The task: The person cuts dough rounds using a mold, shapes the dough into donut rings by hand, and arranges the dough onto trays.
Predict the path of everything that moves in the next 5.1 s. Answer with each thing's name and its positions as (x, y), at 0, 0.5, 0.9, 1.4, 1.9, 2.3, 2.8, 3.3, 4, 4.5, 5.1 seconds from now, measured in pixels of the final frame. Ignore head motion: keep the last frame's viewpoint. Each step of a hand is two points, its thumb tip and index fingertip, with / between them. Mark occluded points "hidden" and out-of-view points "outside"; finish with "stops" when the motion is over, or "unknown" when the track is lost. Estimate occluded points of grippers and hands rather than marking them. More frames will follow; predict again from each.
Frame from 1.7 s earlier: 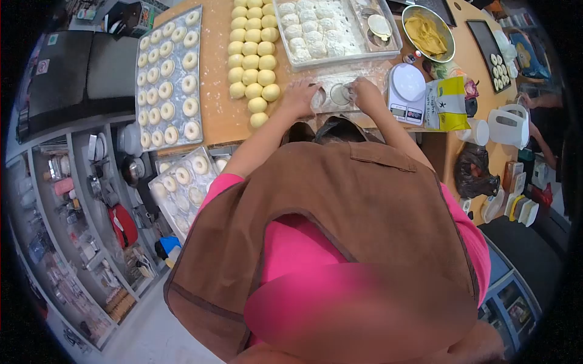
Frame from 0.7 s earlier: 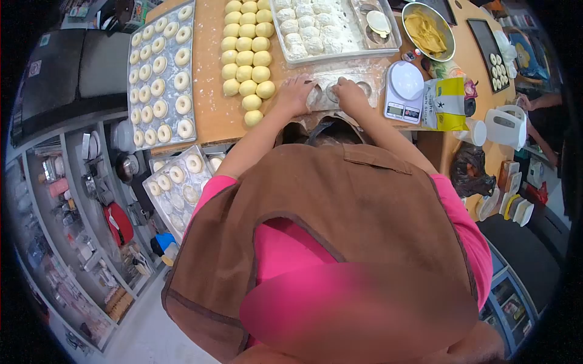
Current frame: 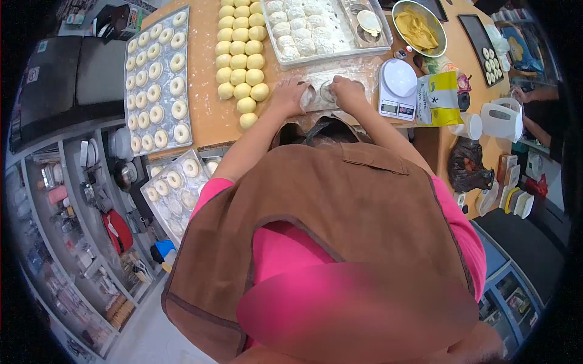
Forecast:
white floured dough piece (donut): (328, 93) (328, 93) (328, 93) (328, 93) (328, 93) (328, 93) (328, 93) (328, 93) (328, 93) (330, 94) (364, 78)
clear three-hole dough mold: (331, 92) (331, 92) (331, 92) (331, 92) (331, 92) (331, 92) (331, 92) (331, 92) (333, 90) (288, 80) (299, 90)
small round dough press cutter: (331, 90) (328, 91) (329, 88) (328, 90) (329, 90) (367, 65) (375, 65) stops
left hand: (304, 109)/(309, 80) (304, 108)/(310, 80) (304, 108)/(310, 77) (303, 108)/(309, 80) (304, 108)/(310, 79) (302, 111)/(308, 80) (303, 110)/(309, 79) (303, 110)/(309, 80) (310, 110)/(313, 80) (280, 114)/(263, 85) (282, 109)/(272, 90)
right hand: (339, 91)/(335, 90) (335, 90)/(332, 90) (338, 88)/(333, 86) (336, 90)/(333, 91) (336, 91)/(332, 90) (369, 61)/(368, 58) (344, 95)/(336, 86) (340, 95)/(335, 87) (383, 62)/(382, 55) (337, 86)/(331, 80) (365, 80)/(369, 73)

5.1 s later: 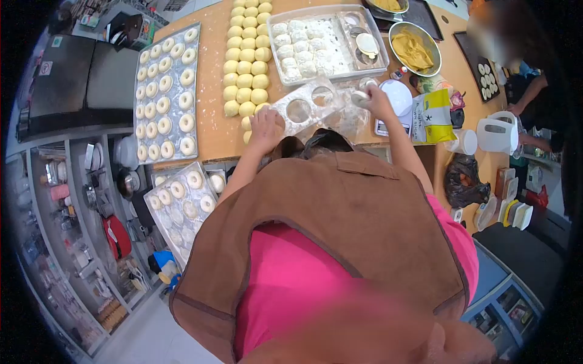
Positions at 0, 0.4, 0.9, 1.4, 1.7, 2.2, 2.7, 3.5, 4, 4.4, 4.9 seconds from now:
white floured dough piece (donut): (360, 98) (358, 86) (334, 76) (338, 71) (337, 76) (336, 80) (335, 80) (329, 74) (321, 71) (320, 72) (325, 69)
clear three-hole dough mold: (300, 110) (322, 113) (315, 109) stops
left hand: (283, 127)/(275, 109) (303, 118)/(304, 104) (334, 80)/(324, 61) (336, 76)/(325, 60) (336, 71)/(330, 62) (310, 56)/(332, 60) (307, 60)/(328, 67) (299, 53)/(318, 58) (286, 56)/(310, 57) (289, 50)/(313, 56) (292, 48)/(315, 54)
right hand: (362, 100)/(366, 94) (357, 88)/(363, 81) (333, 80)/(342, 69) (339, 74)/(351, 64) (339, 75)/(348, 53) (340, 78)/(349, 46) (333, 79)/(332, 65) (317, 50)/(316, 56) (318, 45)/(315, 47) (316, 49)/(315, 53) (324, 41)/(318, 45)

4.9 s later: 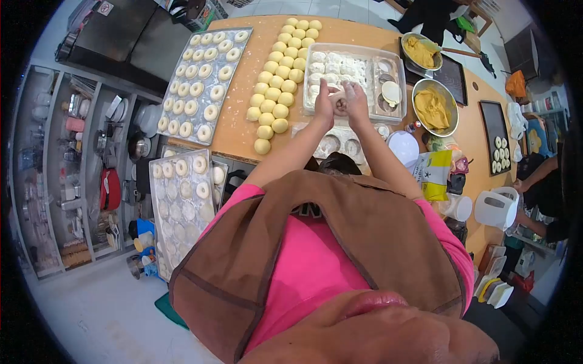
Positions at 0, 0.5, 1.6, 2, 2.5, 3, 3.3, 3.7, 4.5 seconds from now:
white floured dough piece (donut): (340, 103) (330, 104) (175, 192) (171, 195) (178, 191) (182, 188) stops
left hand: (318, 77)/(337, 88) (306, 79)/(327, 90) (149, 194)/(164, 189) (151, 198)/(163, 193) (158, 195)/(167, 190) (163, 188)/(173, 184) (164, 193)/(174, 188) (163, 191)/(173, 188) (185, 199)/(180, 192)
right hand: (347, 78)/(342, 80) (331, 84)/(326, 86) (155, 190)/(161, 188) (153, 189)/(158, 188) (160, 187)/(166, 186) (162, 181)/(170, 180) (169, 183)/(177, 181) (170, 184)/(178, 179) (184, 189)/(181, 187)

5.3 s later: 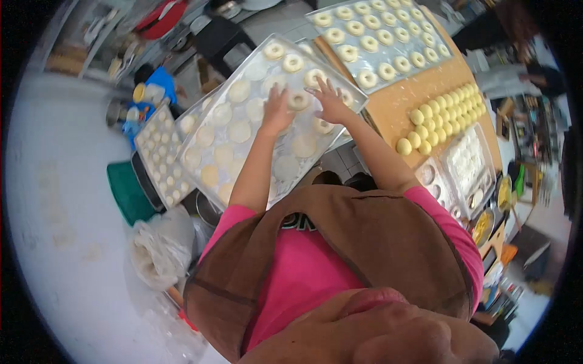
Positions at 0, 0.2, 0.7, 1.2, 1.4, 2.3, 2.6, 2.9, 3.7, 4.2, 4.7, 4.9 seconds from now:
left hand: (292, 109)/(287, 83) (300, 115)/(287, 86) (355, 127)/(351, 102) (416, 155)/(426, 135) (415, 157)/(424, 138) (352, 184)/(348, 166) (300, 217)/(286, 207) (274, 250)/(256, 249) (266, 280)/(246, 287) unknown
right hand: (318, 109)/(312, 89) (369, 107)/(376, 93) (475, 163)/(479, 160) (475, 159)/(477, 154) (474, 162)/(479, 157) (478, 158)/(482, 156) (480, 103)/(471, 109) (414, 19)/(411, 41) (225, 70)/(241, 86) (218, 81)/(228, 93) (346, 110)/(350, 130) (454, 134)/(445, 140)

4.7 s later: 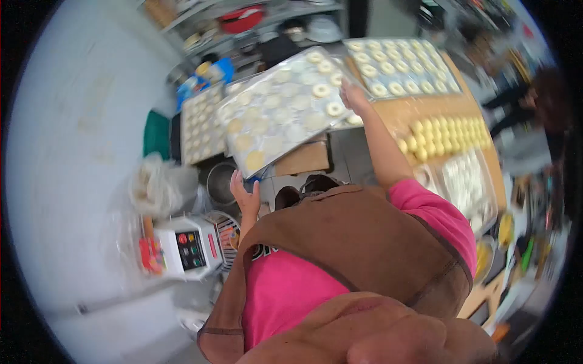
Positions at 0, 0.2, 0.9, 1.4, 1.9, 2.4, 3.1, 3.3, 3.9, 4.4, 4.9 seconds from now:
clear three-hole dough mold: (425, 180) (425, 180) (425, 180) (425, 180) (425, 180) (430, 201) stops
small round dough press cutter: (451, 233) (451, 233) (451, 233) (451, 233) (451, 233) (449, 225) (433, 198) (432, 198) (435, 197) (432, 198) (429, 198)
white floured dough piece: hidden hidden (470, 190) (477, 194) (426, 199) (426, 199) (426, 199) (426, 199) (426, 199) hidden hidden
left hand: (256, 180)/(240, 169) (301, 150)/(293, 132) (421, 172)/(432, 158) (422, 179)/(432, 167) (417, 195)/(431, 183) (416, 193)/(437, 184) (421, 187)/(435, 185) (420, 188)/(436, 185) (418, 189)/(435, 182) (419, 189)/(435, 185) (422, 186)/(433, 184)
right hand: (343, 73)/(344, 88) (447, 138)/(440, 146) (477, 192)/(478, 190) (479, 192)/(481, 188) (446, 202)/(449, 197) (452, 225)/(453, 224) (435, 202)/(434, 198) (434, 202)/(433, 199) (439, 200)/(438, 198) (434, 201)/(434, 200) (432, 201)/(432, 198)

